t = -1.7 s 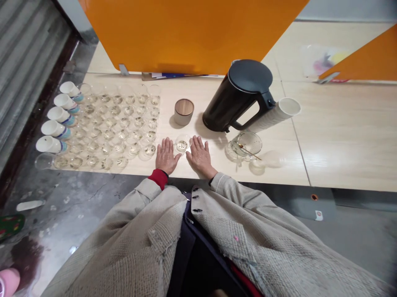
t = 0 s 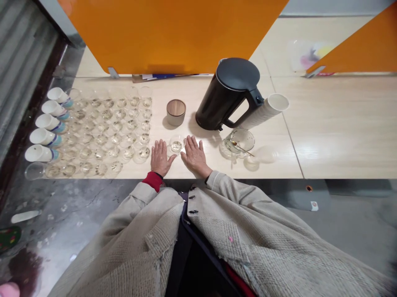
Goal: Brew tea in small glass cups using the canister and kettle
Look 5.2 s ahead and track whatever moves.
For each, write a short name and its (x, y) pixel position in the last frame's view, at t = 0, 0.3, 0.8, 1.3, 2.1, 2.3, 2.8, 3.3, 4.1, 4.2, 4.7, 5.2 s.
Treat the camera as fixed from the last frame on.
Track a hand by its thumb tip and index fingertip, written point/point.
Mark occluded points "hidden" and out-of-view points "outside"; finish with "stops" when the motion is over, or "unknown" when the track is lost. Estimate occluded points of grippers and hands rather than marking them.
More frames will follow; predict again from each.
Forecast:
small clear cup of tea: (176, 145) (176, 145) (176, 145) (176, 145) (176, 145) (176, 145) (177, 146) (164, 167) (130, 171) (130, 170) (129, 169) (131, 166)

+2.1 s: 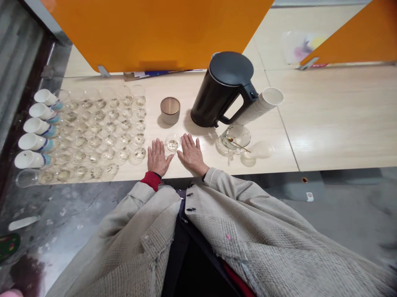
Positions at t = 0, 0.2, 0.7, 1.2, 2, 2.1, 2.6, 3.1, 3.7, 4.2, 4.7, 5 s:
small clear cup of tea: (172, 144) (172, 144) (173, 145) (160, 167) (126, 173) (126, 172) (125, 171) stops
left hand: (172, 154)/(162, 141) (173, 154)/(161, 140) (178, 149)/(168, 137) (167, 170)/(154, 160) (134, 173)/(119, 171) (134, 173)/(119, 171) (135, 174)/(121, 172) (141, 182)/(136, 178) (177, 152)/(173, 142) stops

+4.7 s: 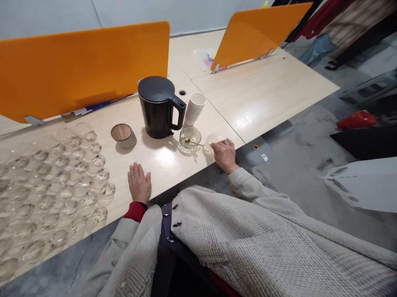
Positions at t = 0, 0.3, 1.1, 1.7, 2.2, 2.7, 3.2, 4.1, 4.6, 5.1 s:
small clear cup: (214, 144) (215, 143) (214, 138) (143, 166) stops
round tea canister: (125, 139) (125, 139) (125, 139) (125, 139) (125, 139) (125, 139) (126, 140) (153, 165) (152, 184) (153, 185)
wooden canister lid: (121, 132) (121, 132) (121, 132) (121, 132) (121, 132) (121, 132) (123, 134) (156, 160) (153, 180) (152, 181)
left hand: (148, 173)/(141, 164) (149, 173)/(141, 164) (146, 173)/(139, 164) (136, 177)/(132, 167) (138, 177)/(134, 167) (137, 177)/(134, 167) (149, 174)/(138, 166) (136, 175)/(133, 166) (135, 176)/(132, 168) (158, 193)/(144, 177)
right hand: (212, 146)/(209, 147) (214, 146)/(211, 148) (213, 147)/(211, 148) (146, 167)/(144, 169) (144, 171)/(139, 169) (131, 143)/(133, 128) (124, 143)/(122, 126) (154, 174)/(154, 147) (155, 193)/(149, 172) (149, 195)/(150, 167)

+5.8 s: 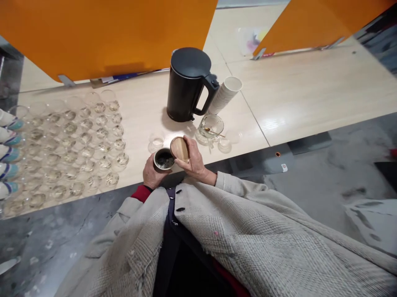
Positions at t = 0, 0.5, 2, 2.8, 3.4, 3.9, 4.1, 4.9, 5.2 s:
wooden canister lid: (179, 149) (188, 151) stops
small gold spoon: (214, 132) (214, 132) (215, 124) (220, 124) (217, 124) (213, 124) (214, 123) (179, 148) (171, 156)
right hand: (172, 160)/(182, 136) (184, 158)/(193, 142) (225, 111)/(225, 118) (226, 116)/(225, 123) (222, 123)/(218, 125) (225, 121)/(221, 125) (232, 123)/(229, 126) (198, 144)/(194, 146) (186, 149)/(183, 152)

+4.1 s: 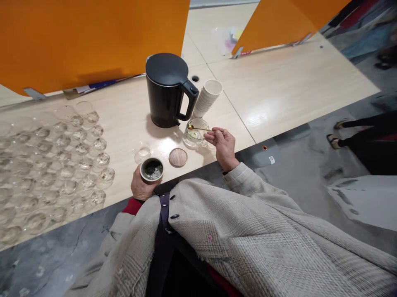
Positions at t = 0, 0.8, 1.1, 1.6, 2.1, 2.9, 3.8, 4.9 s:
round tea canister: (151, 172) (155, 170) (156, 170) (156, 170) (156, 170) (155, 169) (155, 172) (163, 158)
wooden canister lid: (178, 158) (178, 158) (178, 158) (178, 158) (178, 158) (178, 158) (160, 169) (168, 154)
small gold spoon: (199, 129) (165, 161) (159, 169) (151, 154) (161, 145) (202, 139) stops
left hand: (159, 177)/(142, 163) (161, 178)/(144, 164) (162, 178)/(145, 164) (163, 178)/(145, 164) (162, 178)/(145, 164) (162, 178)/(144, 164) (163, 179)/(148, 165) (150, 177)/(150, 169)
right hand: (216, 128)/(214, 130) (183, 155)/(180, 156) (172, 161)/(170, 162) (165, 156)/(155, 158) (182, 150)/(176, 148) (204, 152)/(208, 144) (154, 181)/(151, 158) (158, 166)/(156, 142)

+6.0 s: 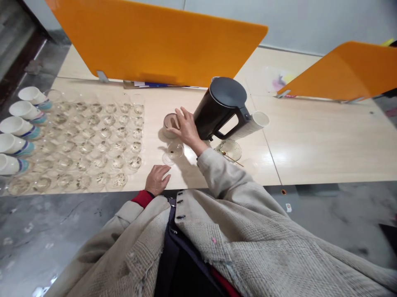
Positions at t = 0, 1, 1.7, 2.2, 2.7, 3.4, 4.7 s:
black electric kettle: (219, 109) (218, 123) (216, 134) (213, 145) (217, 154) (219, 176) (203, 176)
left hand: (170, 174)/(172, 168) (170, 173)/(171, 167) (172, 163)/(165, 145) (170, 170)/(165, 152) (167, 173)/(160, 158) (207, 201)/(203, 172) (199, 195)/(199, 182)
right hand: (169, 128)/(175, 111) (228, 128)/(232, 140) (227, 146)/(232, 153) (224, 162)/(229, 167) (232, 173)/(236, 180) (244, 190)/(253, 192) (207, 169)/(224, 171)

